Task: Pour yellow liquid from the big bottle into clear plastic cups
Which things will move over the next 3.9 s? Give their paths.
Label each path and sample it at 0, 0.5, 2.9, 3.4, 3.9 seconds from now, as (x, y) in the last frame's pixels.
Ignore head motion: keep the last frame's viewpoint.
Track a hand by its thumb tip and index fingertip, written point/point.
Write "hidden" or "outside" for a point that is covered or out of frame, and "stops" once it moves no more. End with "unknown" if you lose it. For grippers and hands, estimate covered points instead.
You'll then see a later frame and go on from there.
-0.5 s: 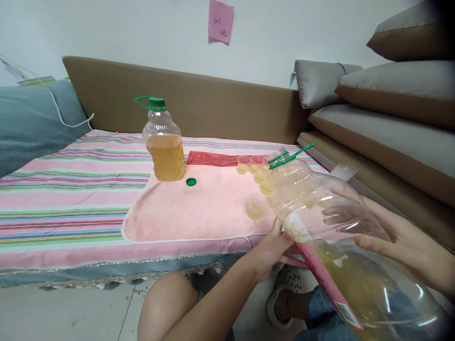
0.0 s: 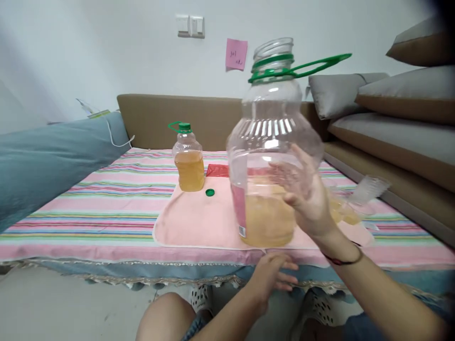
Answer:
large uncapped bottle with pink label: (272, 156) (185, 183) (189, 181) stops
clear plastic cup of yellow liquid: (271, 218) (271, 218) (274, 216) (274, 215) (269, 196)
left hand: (290, 253)/(292, 259) (270, 263)/(270, 249) (279, 220)/(260, 202) (278, 218)/(260, 201) (274, 200)/(257, 185)
right hand: (283, 198)/(291, 148) (191, 196)/(206, 167) unknown

